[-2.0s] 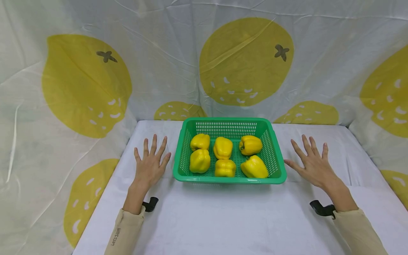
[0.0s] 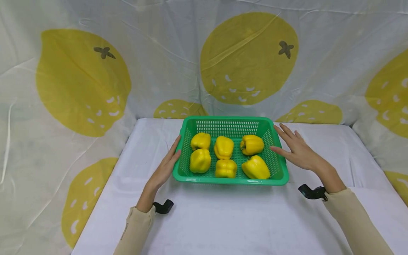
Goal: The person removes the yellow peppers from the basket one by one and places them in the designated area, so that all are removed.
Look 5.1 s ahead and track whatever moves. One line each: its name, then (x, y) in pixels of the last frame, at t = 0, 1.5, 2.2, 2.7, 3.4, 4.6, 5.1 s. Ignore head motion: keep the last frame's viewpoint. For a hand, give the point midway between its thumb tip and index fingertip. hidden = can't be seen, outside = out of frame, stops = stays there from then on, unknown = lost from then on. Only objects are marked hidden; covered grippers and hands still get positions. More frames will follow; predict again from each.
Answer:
right hand: (270, 137) (254, 133) (243, 132) (240, 136) (241, 143) (238, 144) (237, 146)

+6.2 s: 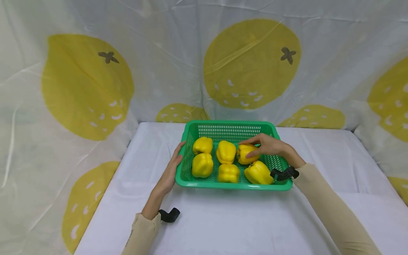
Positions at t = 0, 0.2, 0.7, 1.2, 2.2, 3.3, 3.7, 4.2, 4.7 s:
yellow bell pepper: (248, 154) (248, 153) (252, 147) (268, 143) (305, 138) (307, 147) stops
right hand: (239, 151) (239, 149) (245, 143) (262, 138) (302, 128) (306, 136) stops

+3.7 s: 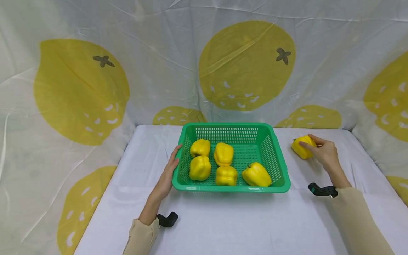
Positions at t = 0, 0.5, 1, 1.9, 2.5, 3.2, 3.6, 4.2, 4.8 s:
right hand: (304, 137) (304, 137) (304, 137) (301, 122) (276, 113) (256, 107) (246, 112) (234, 118) (228, 123)

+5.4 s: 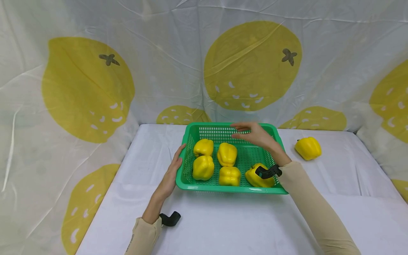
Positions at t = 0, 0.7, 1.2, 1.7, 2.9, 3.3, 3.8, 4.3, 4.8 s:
right hand: (227, 132) (222, 147) (221, 151) stops

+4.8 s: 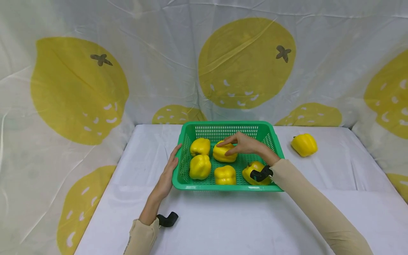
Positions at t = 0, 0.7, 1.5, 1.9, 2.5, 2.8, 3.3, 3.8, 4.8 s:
yellow bell pepper: (225, 152) (225, 148) (251, 134) (273, 132) (304, 130) (314, 132) (328, 135) (334, 138) (329, 147)
right hand: (217, 152) (216, 146) (246, 129) (269, 127) (302, 124) (312, 125) (326, 127) (333, 131) (324, 140)

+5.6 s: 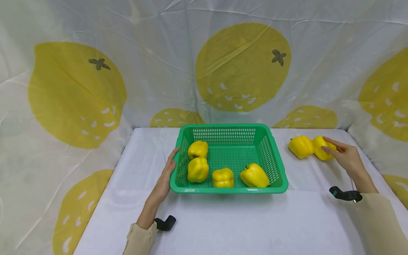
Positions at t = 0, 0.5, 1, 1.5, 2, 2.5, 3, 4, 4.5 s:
right hand: (321, 141) (322, 141) (318, 135) (305, 129) (279, 124) (259, 122) (234, 127) (202, 140) (197, 150)

